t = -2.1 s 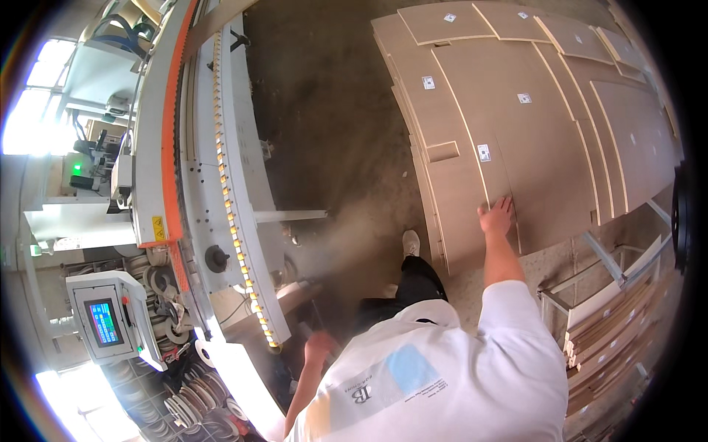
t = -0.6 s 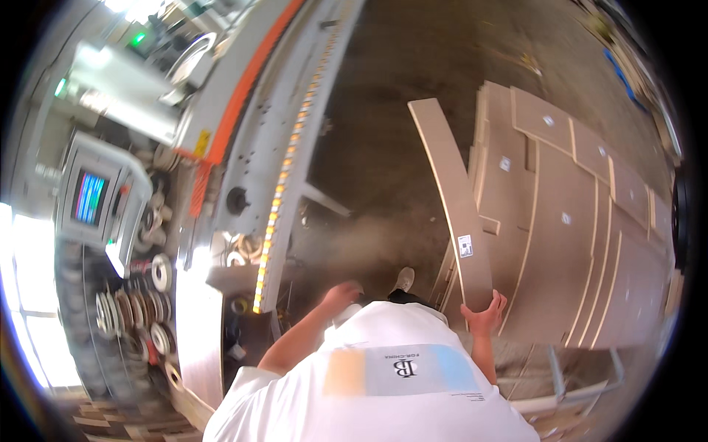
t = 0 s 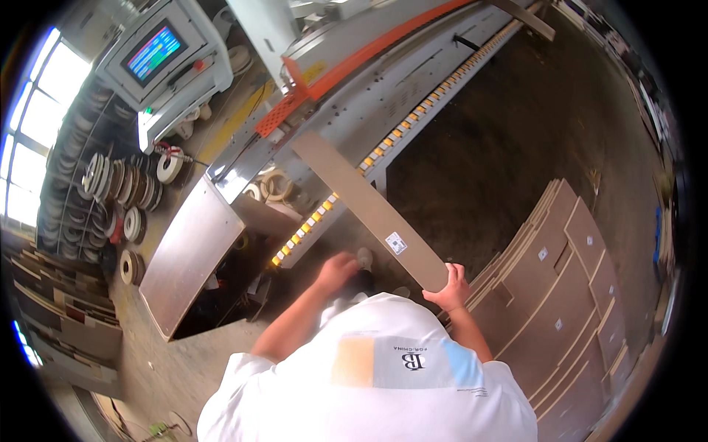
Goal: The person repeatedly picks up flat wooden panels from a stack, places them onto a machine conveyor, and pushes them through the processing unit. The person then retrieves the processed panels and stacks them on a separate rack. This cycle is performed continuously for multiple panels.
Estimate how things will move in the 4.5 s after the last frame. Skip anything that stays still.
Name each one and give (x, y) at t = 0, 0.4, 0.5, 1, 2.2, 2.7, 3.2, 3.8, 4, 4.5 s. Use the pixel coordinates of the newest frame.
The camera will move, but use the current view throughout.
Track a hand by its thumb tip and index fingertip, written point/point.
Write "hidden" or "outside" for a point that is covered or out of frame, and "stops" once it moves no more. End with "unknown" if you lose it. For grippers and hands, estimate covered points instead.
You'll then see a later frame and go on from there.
long narrow wooden panel: (374, 210) (333, 189) (335, 188) (334, 175) (531, 32) stops
left hand: (355, 262)/(356, 259) (304, 180)/(286, 174) (305, 169)/(287, 165) (302, 153)/(288, 150) (412, 182)/(412, 188) (403, 250)/(397, 253) (373, 291)/(370, 289) (382, 290)/(379, 289) (389, 297)/(385, 297) (436, 288)/(433, 289)
right hand: (428, 291)/(448, 264) (402, 265)/(420, 238) (398, 263)/(417, 236) (398, 245)/(415, 216) (434, 285)/(437, 287) (411, 356)/(400, 362) (453, 385)/(444, 390) (458, 378)/(444, 389) (456, 379)/(446, 386) (448, 377)/(443, 376)

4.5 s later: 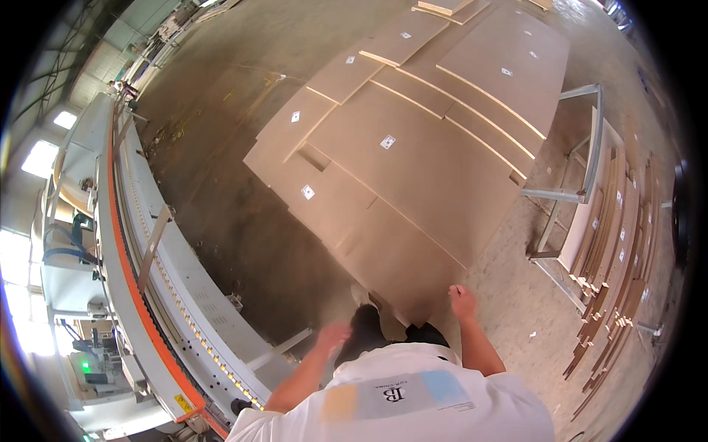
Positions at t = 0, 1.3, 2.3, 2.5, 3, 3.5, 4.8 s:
wide brown wooden panel: (345, 72) (344, 79) (299, 180) (290, 247) (198, 362) (241, 384) (237, 415)
left hand: (345, 324)/(349, 325) (345, 119)/(347, 121) (278, 241)/(284, 239) (257, 315)/(260, 313) (200, 415)/(199, 400) (259, 401)/(266, 396) (264, 421)/(266, 428)
right hand: (453, 287)/(454, 288) (398, 238)/(433, 232) (412, 223)/(426, 212) (392, 212)/(399, 194) (308, 277)/(307, 276) (279, 329)/(287, 326) (324, 338)/(332, 329)

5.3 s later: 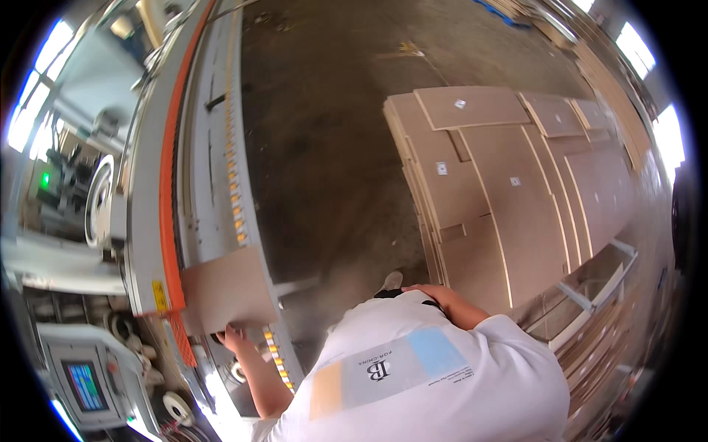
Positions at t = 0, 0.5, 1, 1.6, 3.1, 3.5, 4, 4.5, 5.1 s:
wide brown wooden panel: (229, 291) (206, 86) stops
long brown wooden panel: (473, 107) (473, 107) (478, 103) (472, 113) (453, 143) (373, 199) (319, 299) (287, 337) (259, 351)
left hand: (226, 324)/(215, 326) (344, 208)/(345, 205) (417, 143)/(415, 146) (429, 159)/(426, 165) (434, 178)/(431, 176) (377, 238)/(375, 227) (332, 328)/(329, 319) (282, 381)/(277, 381) (264, 373)/(251, 377)
right hand: (417, 292)/(409, 292) (431, 297)/(429, 294) (443, 280)/(437, 287) (444, 231)/(445, 237) (483, 232)/(497, 226) (473, 236)/(462, 244) (421, 246)/(415, 251) (381, 303)/(372, 308) (352, 334)/(359, 332)

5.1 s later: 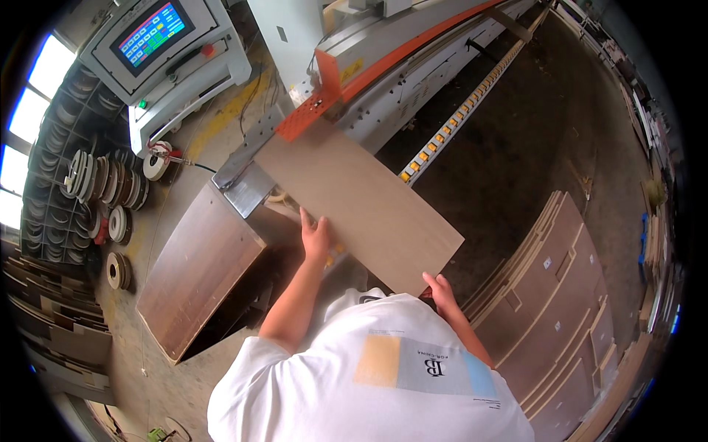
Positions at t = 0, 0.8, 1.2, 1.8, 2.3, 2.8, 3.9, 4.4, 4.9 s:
long brown wooden panel: (356, 201) (406, 162) (494, 44) stops
left hand: (325, 219)/(302, 208) (367, 178)/(358, 169) (294, 200)/(296, 198) (243, 171)/(244, 159) (248, 171)/(249, 168) (246, 173)/(248, 161) (454, 270)/(455, 266) (522, 253)/(517, 252) (574, 233)/(576, 227)
right hand: (425, 274)/(424, 279) (475, 232)/(471, 231) (419, 220)/(420, 217) (352, 228)/(354, 227) (354, 232)/(356, 228) (352, 230)/(355, 226) (449, 326)/(442, 321) (446, 337)/(438, 337) (461, 321)/(452, 323)

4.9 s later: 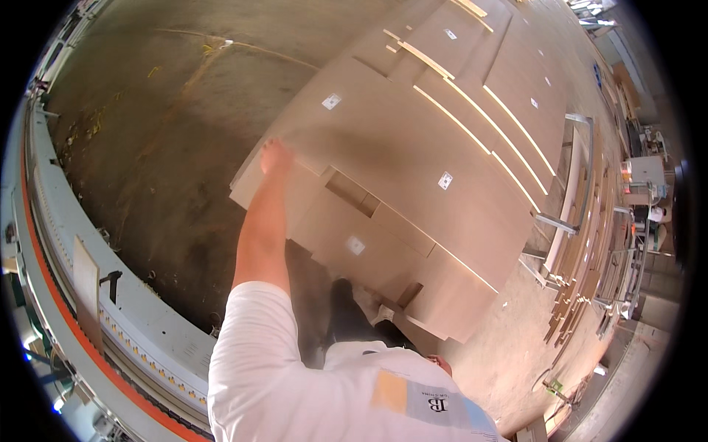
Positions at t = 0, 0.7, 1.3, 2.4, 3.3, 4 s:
small brown wooden panel: (329, 114) (334, 109) (337, 118) outside (345, 415) (330, 415)
left hand: (290, 150)/(278, 140) (297, 133)/(281, 125) (294, 175)/(285, 169) outside outside outside
right hand: (427, 359)/(427, 357) (418, 370)/(419, 368) (440, 321)/(438, 318) (399, 437)/(382, 431) (382, 429)/(379, 420) outside/(363, 428)

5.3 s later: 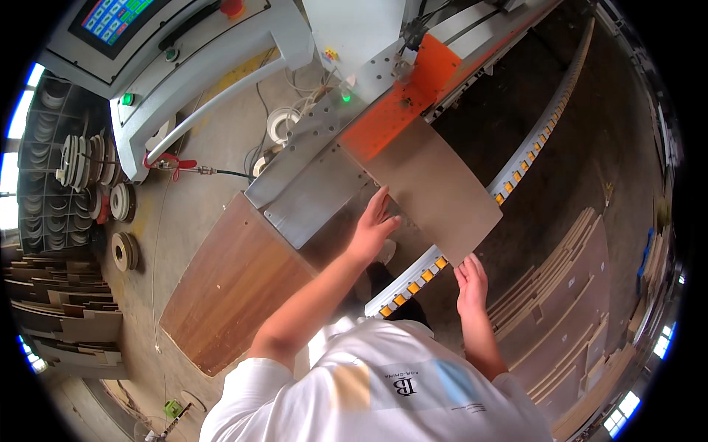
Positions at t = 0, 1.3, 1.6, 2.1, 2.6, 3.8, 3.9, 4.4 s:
small brown wooden panel: (434, 182) (536, 89) stops
air blow gun with hose: (180, 166) (145, 192) (129, 236) (387, 355) (411, 367) (454, 408) (453, 411) (439, 406)
left hand: (398, 220)/(387, 188) (147, 188)/(147, 182) (143, 233)/(142, 212) (371, 345)/(375, 332) (392, 361)/(396, 349) (443, 400)/(450, 389) (442, 403)/(449, 392) (430, 397)/(436, 385)
right hand: (471, 260)/(467, 251) (414, 357)/(416, 352) (401, 348)/(404, 343) (391, 371)/(394, 369) (378, 387)/(378, 384) (402, 387)/(399, 383) (395, 392)/(393, 389) (401, 385)/(398, 383)

